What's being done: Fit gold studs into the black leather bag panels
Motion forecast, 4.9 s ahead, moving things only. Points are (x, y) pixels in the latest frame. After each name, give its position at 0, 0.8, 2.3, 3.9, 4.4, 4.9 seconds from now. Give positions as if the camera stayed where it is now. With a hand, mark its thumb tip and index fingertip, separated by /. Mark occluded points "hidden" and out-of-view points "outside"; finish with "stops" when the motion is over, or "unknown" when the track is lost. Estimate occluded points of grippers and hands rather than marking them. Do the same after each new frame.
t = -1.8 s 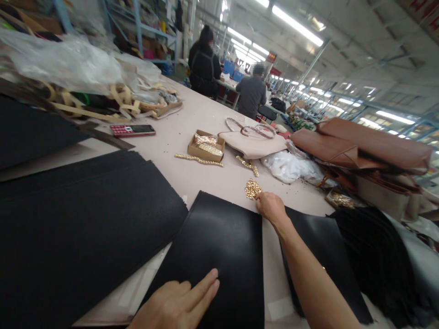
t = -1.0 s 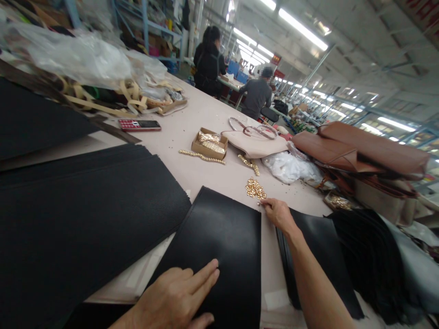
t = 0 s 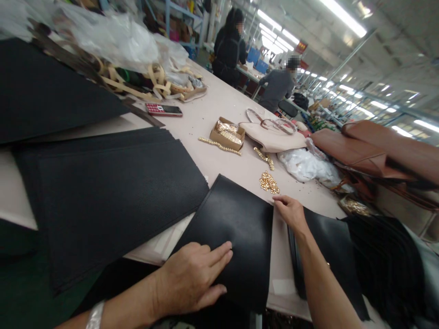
black leather panel: (233, 238) (233, 238) (233, 238) (243, 234) (256, 221) (341, 285)
small gold stud: (274, 198) (230, 250) (232, 249) (234, 246) (234, 238) (332, 276)
right hand: (275, 201)/(271, 199) (234, 250)/(229, 253) (234, 247)/(235, 252) (272, 240)/(280, 228) (267, 243)/(272, 216) (365, 268)/(362, 256)

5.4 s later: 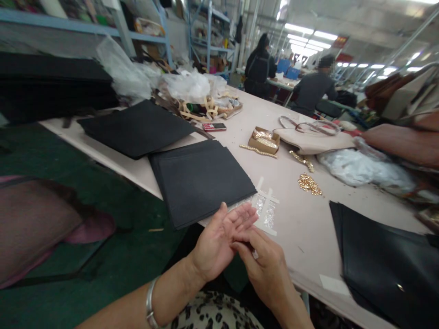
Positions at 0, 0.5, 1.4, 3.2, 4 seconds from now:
black leather panel: (204, 183) (204, 183) (222, 220) (264, 219) (263, 219)
left hand: (225, 202)/(253, 206) (153, 205)/(165, 199) (202, 223)/(207, 218) (255, 248)/(278, 228) (253, 251)/(272, 233)
right hand: (240, 244)/(231, 244) (214, 185)/(211, 186) (226, 213)/(224, 214) (298, 214)/(293, 206) (308, 190)/(305, 192)

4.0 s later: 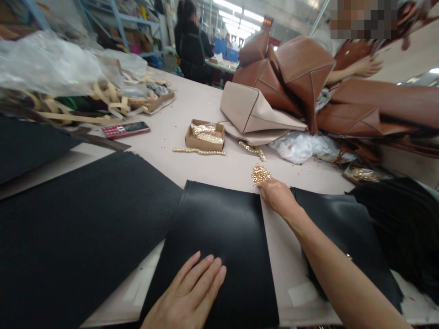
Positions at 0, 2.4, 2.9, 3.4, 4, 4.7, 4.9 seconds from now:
black leather panel: (216, 251) (222, 249) (341, 239) (337, 237) (334, 237) (341, 243) (351, 278)
stack of studded black leather panels: (342, 250) (342, 250) (342, 250) (337, 248) (334, 246) (339, 250) (348, 284)
small gold stud: (259, 185) (226, 262) (355, 253) (351, 246) (352, 248) (349, 253) (356, 284)
left hand: (209, 309)/(228, 274) (211, 308)/(229, 291) (317, 310)/(315, 268) (335, 241)/(314, 228) (336, 243)/(332, 245) (341, 265)/(327, 245) (340, 287)/(322, 265)
right hand: (262, 187)/(260, 189) (269, 257)/(274, 235) (392, 254)/(379, 227) (370, 242)/(374, 234) (371, 244)/(372, 234) outside/(394, 318) outside/(420, 319)

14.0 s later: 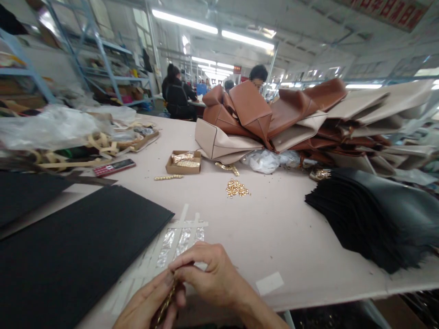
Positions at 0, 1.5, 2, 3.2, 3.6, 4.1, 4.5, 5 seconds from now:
black leather panel: (72, 256) (72, 256) (72, 256) (72, 256) (85, 256) (121, 299) (121, 297) (115, 295)
strip of gold studs: (167, 300) outside outside outside outside outside outside outside
left hand: (178, 269)/(187, 291) outside outside outside outside outside outside outside
right hand: (179, 269)/(168, 269) outside outside outside (58, 265)/(42, 266) (104, 307)/(100, 318) (100, 298)/(112, 294) (78, 309)/(96, 303)

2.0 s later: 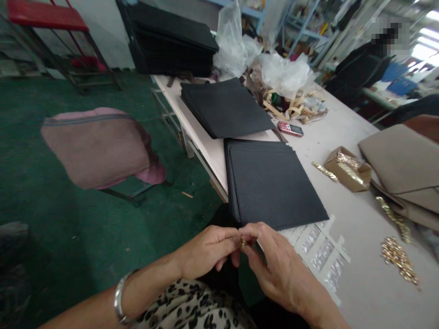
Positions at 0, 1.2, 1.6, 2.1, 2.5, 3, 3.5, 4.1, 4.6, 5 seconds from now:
black leather panel: (273, 185) (273, 185) (272, 186) (276, 236) (283, 239) (287, 237) (290, 232) (294, 238) (361, 246) (351, 286)
strip of gold studs: (243, 242) (244, 246) (211, 213) (220, 240) (236, 252) (246, 227) (248, 228) (249, 229) (294, 274) (330, 318)
left hand: (244, 237)/(250, 255) (245, 239)/(245, 258) (227, 214)/(228, 215) (240, 244)/(232, 232) (255, 254)/(247, 265) (274, 236)/(258, 235) unknown
right hand: (249, 249)/(240, 247) (252, 252)/(240, 249) (273, 185)/(266, 177) (282, 239)/(273, 240) (282, 230)/(277, 230) (279, 228)/(276, 229) (277, 225)/(276, 225) (288, 234)/(285, 236) unknown

